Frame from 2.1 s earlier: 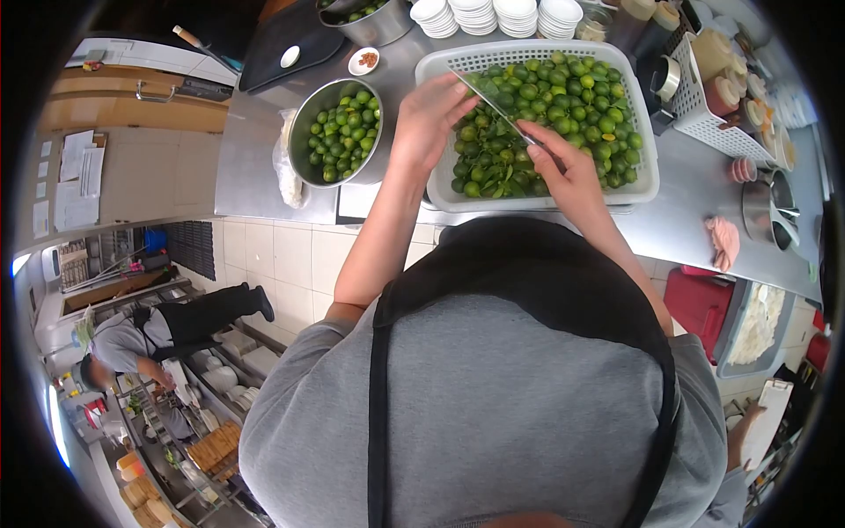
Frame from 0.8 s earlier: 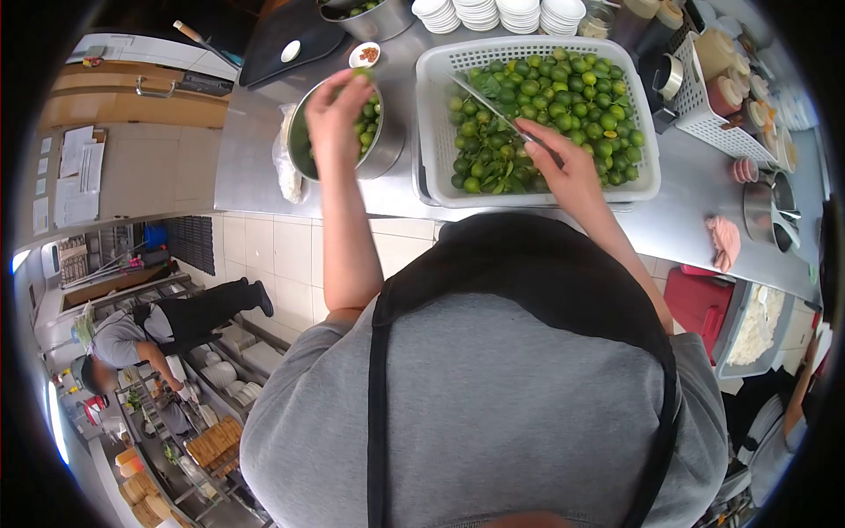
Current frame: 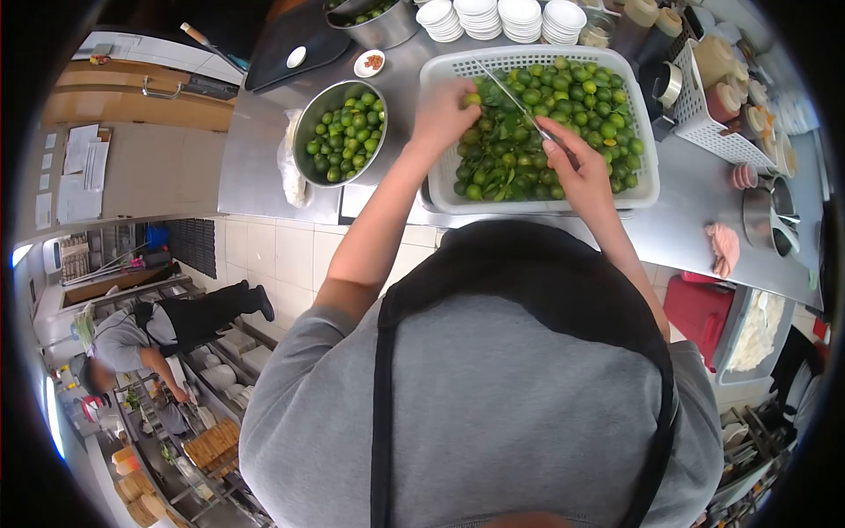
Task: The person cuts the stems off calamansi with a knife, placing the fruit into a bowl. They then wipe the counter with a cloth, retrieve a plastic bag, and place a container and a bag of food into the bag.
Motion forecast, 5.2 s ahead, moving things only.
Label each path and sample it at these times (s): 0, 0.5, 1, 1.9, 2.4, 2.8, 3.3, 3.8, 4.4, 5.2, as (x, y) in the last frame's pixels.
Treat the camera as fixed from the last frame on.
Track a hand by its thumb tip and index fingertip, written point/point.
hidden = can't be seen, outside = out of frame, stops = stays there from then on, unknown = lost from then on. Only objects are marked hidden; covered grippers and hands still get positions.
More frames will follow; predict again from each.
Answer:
kitchen knife: (524, 112) (505, 125) (507, 123) (502, 116) (514, 117) (534, 110) (518, 113) (500, 126) (499, 124) (520, 111)
green calamansi: (471, 99) (462, 100) (482, 114) (480, 102) hidden hidden hidden hidden hidden hidden
green calamansi: hidden hidden hidden hidden hidden (471, 110) (468, 101) (468, 100) (457, 83) hidden
left hand: (472, 105)/(471, 89) (460, 106)/(460, 86) (492, 124)/(491, 106) (475, 106)/(472, 90) (432, 116)/(435, 99) (465, 117)/(467, 102) (456, 106)/(465, 88) (451, 88)/(458, 83) (450, 83)/(447, 74) (470, 104)/(470, 104)
right hand: (547, 142)/(541, 118) (530, 148)/(523, 124) (531, 145)/(525, 122) (526, 140)/(520, 119) (535, 144)/(531, 118) (547, 139)/(548, 100) (539, 142)/(530, 119) (527, 151)/(515, 124) (526, 150)/(515, 123) (541, 139)/(533, 116)

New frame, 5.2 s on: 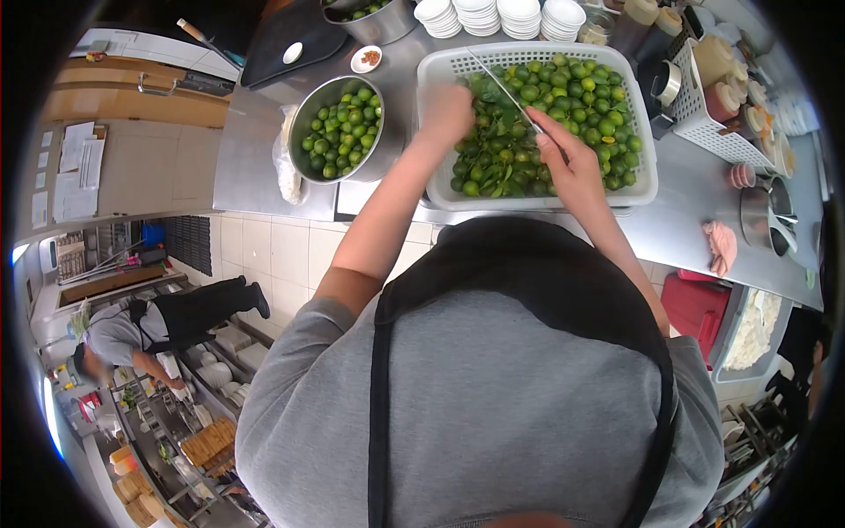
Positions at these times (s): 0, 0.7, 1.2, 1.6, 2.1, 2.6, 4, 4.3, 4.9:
green calamansi: hidden hidden (465, 86) (475, 89) (471, 86) (502, 119) hidden hidden hidden
green calamansi: hidden hidden hidden hidden hidden hidden hidden (473, 108) (468, 88)
left hand: (467, 100)/(468, 100) (471, 110)/(468, 108) (454, 86)/(460, 76) (471, 92)/(470, 78) (469, 84)/(468, 67) (493, 118)/(490, 98) (468, 127)/(471, 120) (470, 114)/(468, 99) (458, 81)/(459, 71)

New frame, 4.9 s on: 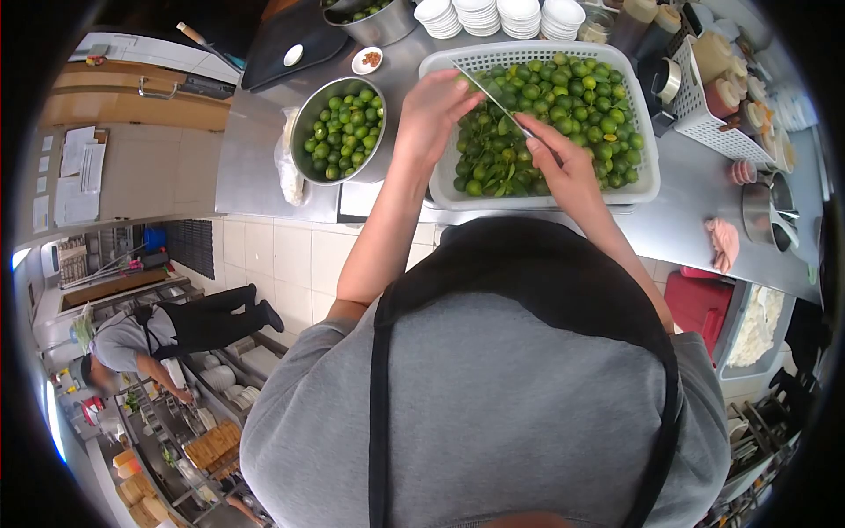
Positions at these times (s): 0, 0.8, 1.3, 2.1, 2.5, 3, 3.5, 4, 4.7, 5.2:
kitchen knife: (508, 115) (508, 115) (516, 113) (526, 99) (497, 117) (501, 116) (499, 118) (504, 111) (541, 96) (507, 110)
green calamansi: (470, 87) (463, 70) (362, 77) hidden hidden hidden hidden hidden hidden hidden
green calamansi: hidden hidden hidden (460, 76) (457, 86) (462, 84) (452, 76) (476, 94) hidden hidden
green calamansi: hidden hidden hidden hidden hidden hidden hidden hidden (494, 80) (465, 77)
left hand: (460, 81)/(461, 70) (464, 80)/(458, 66) (375, 78)/(362, 67) (459, 87)/(459, 69) (453, 89)/(447, 77) (468, 88)/(458, 72) (449, 80)/(443, 68) (465, 89)/(468, 80) (494, 89)/(487, 80) (460, 75)/(460, 65)
right hand: (531, 139)/(522, 116) (534, 139)/(524, 114) (536, 135)/(527, 112) (545, 132)/(539, 109) (522, 145)/(512, 120) (526, 142)/(517, 118) (528, 146)/(517, 120) (527, 134)/(517, 110) (557, 130)/(550, 107) (531, 138)/(522, 116)

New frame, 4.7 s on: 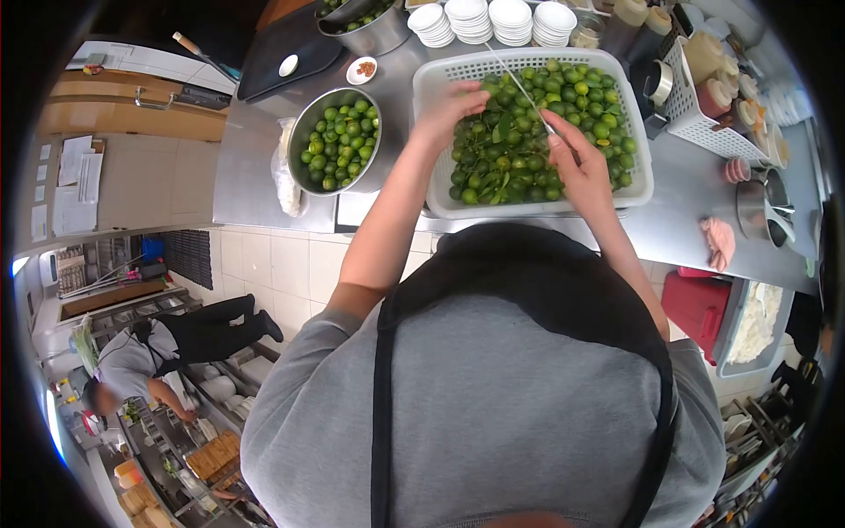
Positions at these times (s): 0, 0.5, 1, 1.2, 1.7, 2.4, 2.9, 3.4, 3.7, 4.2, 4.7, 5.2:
kitchen knife: (533, 104) (500, 119) (498, 125) (496, 127) (492, 124) (519, 116) (514, 115) (515, 105) (498, 125) (504, 124) (501, 126) (492, 120)
green calamansi: (487, 88) (458, 88) (502, 126) (451, 84) (460, 106) hidden hidden hidden hidden hidden hidden hidden
green calamansi: hidden hidden hidden hidden hidden hidden hidden (454, 89) (452, 91) (470, 98) (452, 80) (470, 97)
left hand: (487, 97)/(480, 89) (453, 85)/(453, 76) (502, 128)/(502, 114) (450, 88)/(445, 77) (443, 99)/(452, 91) (464, 107)/(464, 100) (459, 107)/(461, 102) (446, 93)/(446, 74) (449, 93)/(447, 79) (477, 107)/(470, 90) (455, 88)/(442, 72) (463, 101)/(462, 89)
right hand: (550, 138)/(543, 115) (524, 146)/(515, 125) unknown

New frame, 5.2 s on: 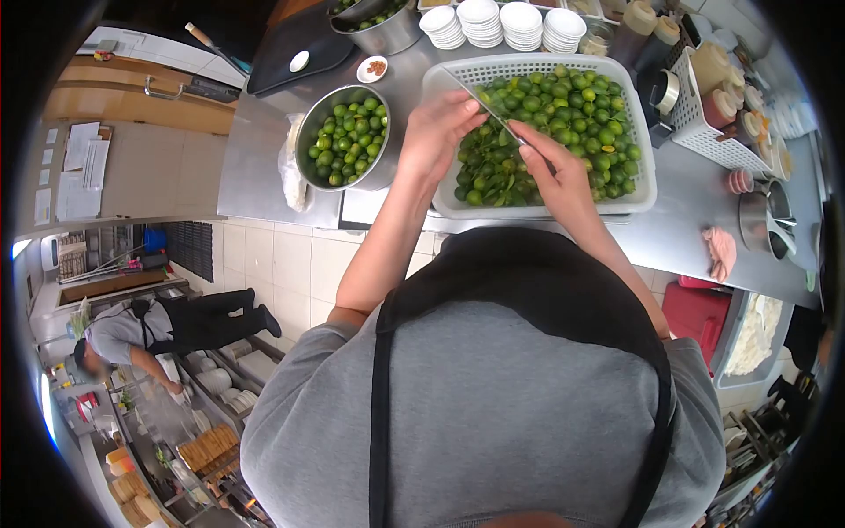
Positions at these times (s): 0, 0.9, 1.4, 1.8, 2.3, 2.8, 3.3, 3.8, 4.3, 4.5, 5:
kitchen knife: (500, 121) (553, 112) (529, 111) (506, 127) (521, 107) (506, 117) (518, 128) (538, 114) (510, 126) stops
green calamansi: hidden hidden (470, 93) (466, 95) (523, 143) (484, 101) (353, 88) hidden hidden hidden hidden
left hand: (472, 101)/(472, 90) (517, 107)/(514, 95) (456, 94)/(462, 77) (460, 93)/(458, 81) (510, 142)/(510, 123) (480, 103)/(473, 90) (365, 84)/(355, 76) (472, 124)/(466, 116) (450, 97)/(452, 85) (455, 94)/(456, 84) (460, 93)/(454, 77)
right hand: (526, 147)/(517, 123) (566, 140)/(562, 118) (549, 143)/(542, 120) (529, 152)/(520, 129) (540, 136)/(532, 115) (531, 143)/(521, 120) (538, 148)/(531, 126) (555, 142)/(550, 120) (531, 150)/(523, 126) stops

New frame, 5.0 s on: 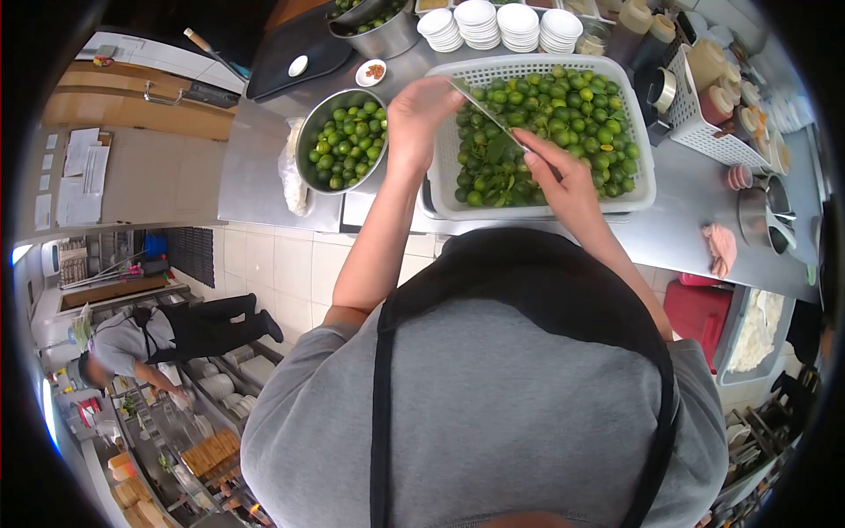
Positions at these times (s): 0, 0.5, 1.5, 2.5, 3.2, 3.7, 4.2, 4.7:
kitchen knife: (506, 129) (496, 123) (533, 117) (511, 119) (508, 124) (503, 126) (525, 119) (514, 120)
green calamansi: (458, 86) (471, 106) hidden hidden hidden hidden hidden hidden
green calamansi: hidden hidden (480, 109) (484, 98) (472, 87) (429, 86) hidden hidden
left hand: (459, 95)/(453, 79) (454, 100)/(459, 93) (472, 122)/(470, 109) (489, 103)/(483, 90) (465, 90)/(458, 77) (429, 91)/(421, 80) (464, 115)/(465, 112) (456, 101)/(453, 87)
right hand: (530, 152)/(521, 128) (523, 147)/(514, 123) (548, 144)/(539, 124) (535, 144)/(528, 121) (531, 147)/(523, 125) (526, 145)/(518, 124) (543, 143)/(537, 121) (534, 145)/(527, 124)

